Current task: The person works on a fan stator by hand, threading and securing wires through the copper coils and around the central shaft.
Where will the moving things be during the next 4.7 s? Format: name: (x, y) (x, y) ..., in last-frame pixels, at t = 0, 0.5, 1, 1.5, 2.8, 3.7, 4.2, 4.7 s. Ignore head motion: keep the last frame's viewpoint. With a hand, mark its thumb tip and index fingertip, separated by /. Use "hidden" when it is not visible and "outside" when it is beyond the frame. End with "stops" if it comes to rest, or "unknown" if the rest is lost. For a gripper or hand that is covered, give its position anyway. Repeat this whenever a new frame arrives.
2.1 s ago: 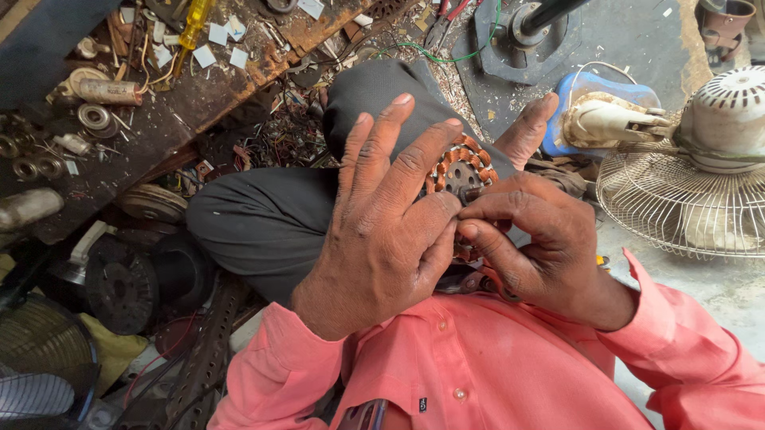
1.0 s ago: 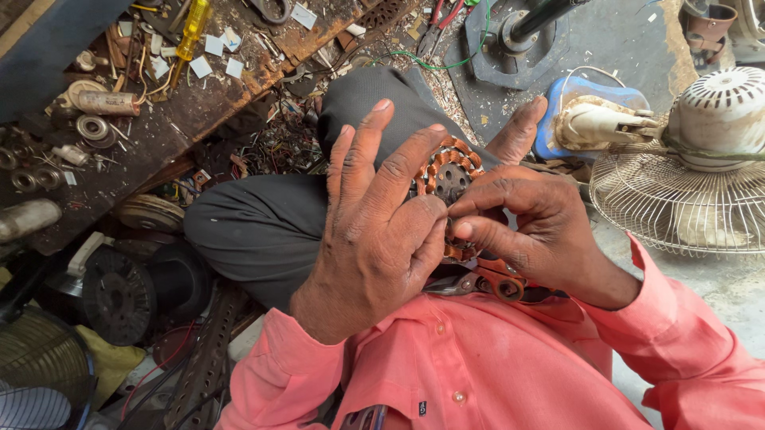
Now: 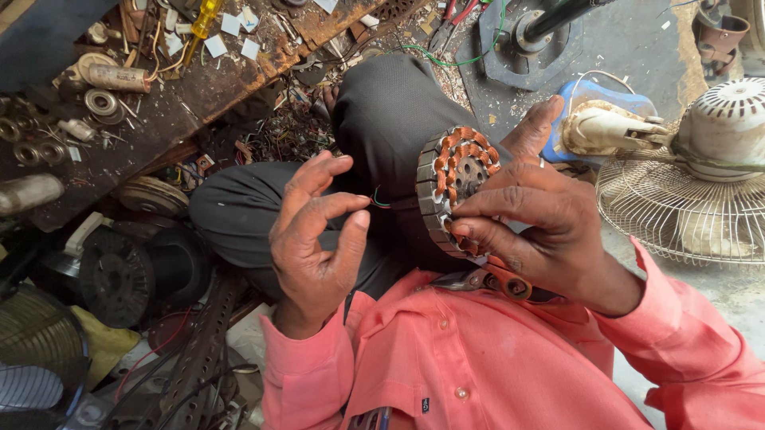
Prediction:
left hand: (362, 210)/(361, 199) (385, 212)/(385, 203) (399, 215)/(398, 202) (397, 222)/(398, 207) (408, 235)/(407, 220) (417, 247)/(391, 201) (425, 241)/(399, 193) (353, 233)/(329, 201)
right hand: (459, 228)/(462, 208) (457, 230)/(458, 216) (459, 230)/(462, 211) (463, 243)/(457, 218) (463, 247)/(458, 217) (449, 265)/(451, 219) (450, 255)/(451, 216) (467, 273)/(480, 117)

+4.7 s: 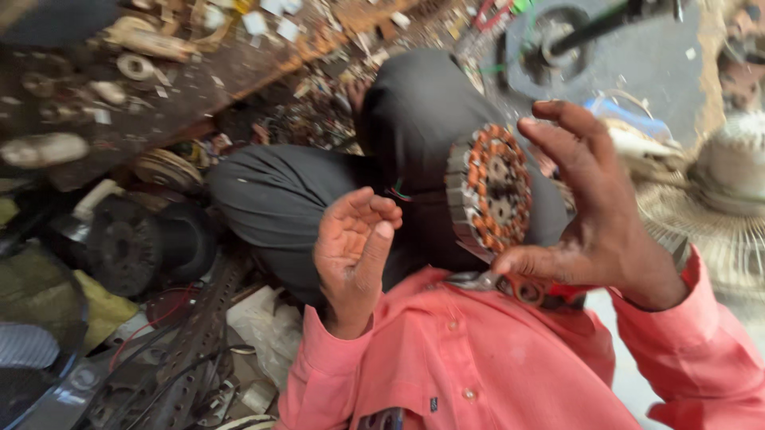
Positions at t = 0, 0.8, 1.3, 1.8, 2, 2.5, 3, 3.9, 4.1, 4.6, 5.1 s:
fan stator with copper coils and shaft: (489, 191) (477, 215) (506, 199) (496, 200) (489, 199) (497, 198) stops
orange-handled scissors: (514, 284) (514, 284) (514, 284) (514, 284) (514, 284) (514, 284) (516, 281) (523, 265) (526, 265) (517, 297) (532, 304)
small white insulation paper piece: (255, 23) (255, 23) (257, 15) (260, 7) (311, 45) (505, 193) (527, 210) (512, 213) (516, 214) (513, 215) (519, 225)
left hand: (386, 227)/(368, 193) (277, 55)/(272, 37) (292, 34)/(280, 24) outside (353, 143)/(379, 147) (489, 198)/(479, 188) (514, 212)/(514, 198) (507, 215)/(477, 173) (503, 217)/(476, 176) (501, 219)/(498, 209) (506, 228)/(493, 190)
right hand: (502, 273)/(534, 127) (444, 273)/(538, 158) (455, 241)/(553, 151) (438, 242)/(540, 151) (432, 245)/(530, 150) (583, 216)/(622, 156) (519, 306)/(512, 266) (523, 293)/(526, 218) (524, 282)/(522, 220) (537, 332)/(522, 314) (534, 240)/(536, 220)

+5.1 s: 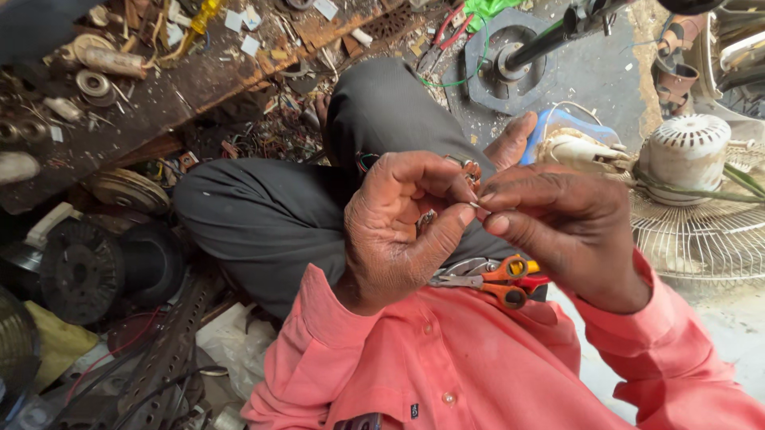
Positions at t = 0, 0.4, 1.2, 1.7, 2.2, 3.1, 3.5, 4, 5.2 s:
fan stator with copper coils and shaft: (455, 183) (455, 183) (455, 183) (455, 183) (444, 192) (444, 209) stops
small white insulation paper piece: (477, 207) (484, 214) (489, 213) hidden hidden (445, 213) (456, 209) (457, 204) (459, 201)
left hand: (466, 211)/(450, 175) (471, 213)/(460, 202) (481, 229)/(459, 198) (467, 206)/(465, 189) (453, 240)/(441, 226) (436, 224)/(440, 216) (448, 231)/(454, 212) (452, 227)/(454, 209) (458, 223)/(458, 200)
right hand: (494, 222)/(493, 202) (500, 230)/(500, 209) (502, 217)/(502, 200) (486, 225)/(488, 200) (446, 217)/(419, 173) (445, 230)/(468, 192) (447, 228)/(472, 193) stops

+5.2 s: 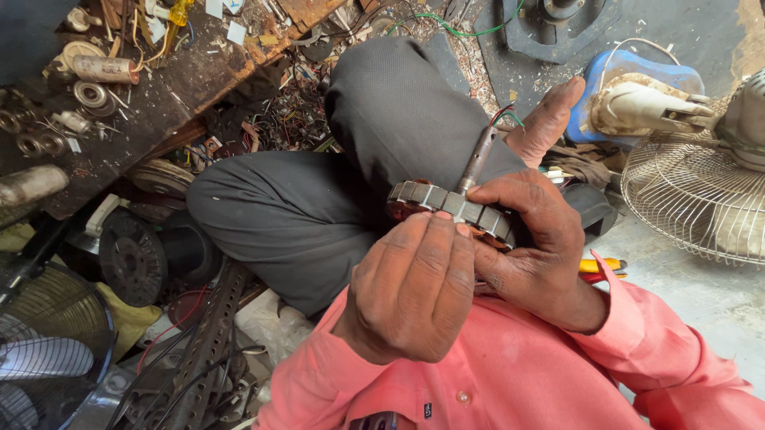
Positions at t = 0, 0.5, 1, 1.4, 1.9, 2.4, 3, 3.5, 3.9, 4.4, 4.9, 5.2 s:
fan stator with copper coils and shaft: (453, 213) (461, 211) (463, 209) (452, 223) (415, 220) stops
orange-handled scissors: (510, 295) (510, 295) (510, 295) (510, 295) (510, 295) (510, 295) (510, 295) (527, 282) (514, 276) (467, 326) (474, 312) (481, 321)
small white insulation paper piece: (237, 33) (237, 33) (237, 33) (237, 33) hidden hidden (374, 211) (370, 208) (368, 223) (416, 273) (427, 278) (435, 276)
left hand: (456, 246)/(455, 221) (447, 231)/(453, 217) (446, 234)/(448, 203) (258, 137)/(249, 135) (262, 12)/(245, 18) (192, 29)/(185, 16) (381, 206)/(361, 208) (368, 214)/(365, 196) (368, 224)/(360, 207) (415, 273)/(401, 259) (422, 281)/(394, 242) (421, 279)/(393, 237)
right hand: (458, 229)/(481, 194) (453, 233)/(483, 196) (454, 231)/(481, 193) (469, 229)/(512, 170) (483, 257)/(546, 173) (559, 275)/(576, 225) (521, 262)/(537, 208) (558, 319)/(540, 290) (563, 311)/(518, 268) (466, 343)/(463, 279) (476, 335)/(462, 272) (491, 340)/(463, 278)

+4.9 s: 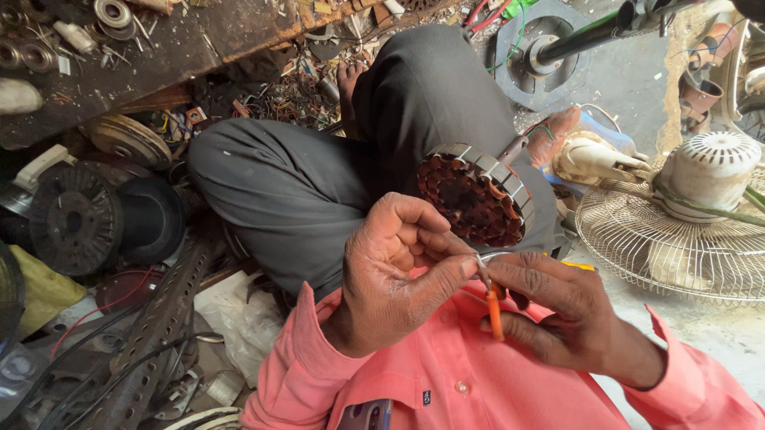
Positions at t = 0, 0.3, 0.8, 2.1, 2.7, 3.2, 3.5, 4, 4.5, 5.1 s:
fan stator with copper coils and shaft: (475, 197) (475, 197) (475, 197) (475, 197) (475, 197) (475, 197) (475, 197) (475, 197) (492, 185) (498, 196)
orange-handled scissors: (494, 305) (503, 312) (514, 278) hidden hidden hidden hidden (519, 282) hidden hidden
small white insulation paper piece: (478, 259) (485, 259) hidden hidden (460, 240) (450, 222) (444, 210) (431, 187) (480, 178) (501, 179)
left hand: (464, 265)/(439, 225) (461, 264)/(437, 221) (440, 247)/(442, 242) (457, 242)/(460, 235) (464, 235)/(453, 231) (438, 219)/(435, 214) (459, 254)/(458, 250) (424, 191)/(417, 184) (465, 195)/(472, 177) (477, 206)/(491, 184)
right hand: (488, 329)/(487, 265) (505, 333)/(491, 270) (536, 313)/(510, 287) (476, 233)/(469, 223) (468, 242)/(467, 234) (465, 248)/(470, 224) (472, 253)/(474, 241) (499, 229)/(544, 173) (520, 245)/(548, 187) (514, 254)/(530, 200)

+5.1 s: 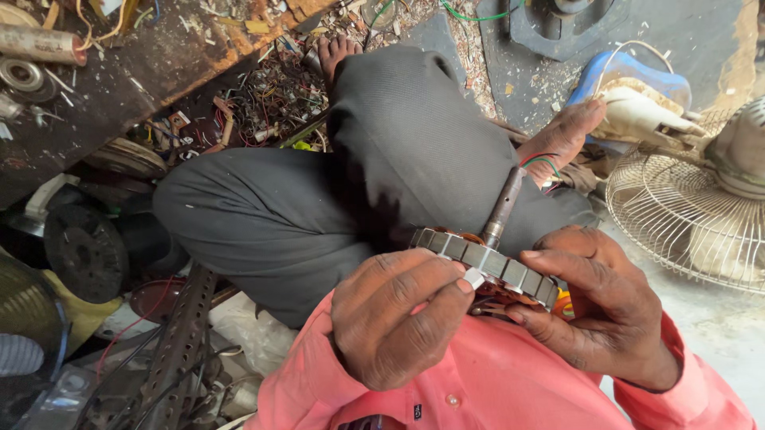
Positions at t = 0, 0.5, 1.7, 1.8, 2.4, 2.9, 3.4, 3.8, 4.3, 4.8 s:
fan stator with copper coils and shaft: (485, 269) (486, 265) (492, 263) (492, 263) (493, 262) (495, 272) (501, 279) (499, 287) (495, 280) (475, 290)
small white insulation paper piece: (473, 278) (473, 274) (486, 264) (488, 263) (488, 259) hidden hidden hidden hidden hidden
left hand: (455, 289)/(462, 283) (459, 286)/(463, 275) (486, 297)/(483, 279) (491, 294)/(485, 278) (493, 284)/(490, 263) (486, 315)/(496, 276) (481, 284)/(494, 248) (472, 304)/(492, 249) (466, 300)/(467, 264) (479, 325)/(444, 273)
right hand: (517, 313)/(536, 255) (513, 311)/(530, 253) (514, 311)/(528, 250) (513, 313)/(529, 250) (512, 313)/(528, 250) (520, 322)/(535, 262) (518, 322)/(533, 262) (516, 331)/(527, 272) (529, 317)/(546, 258) (519, 310)/(538, 248)

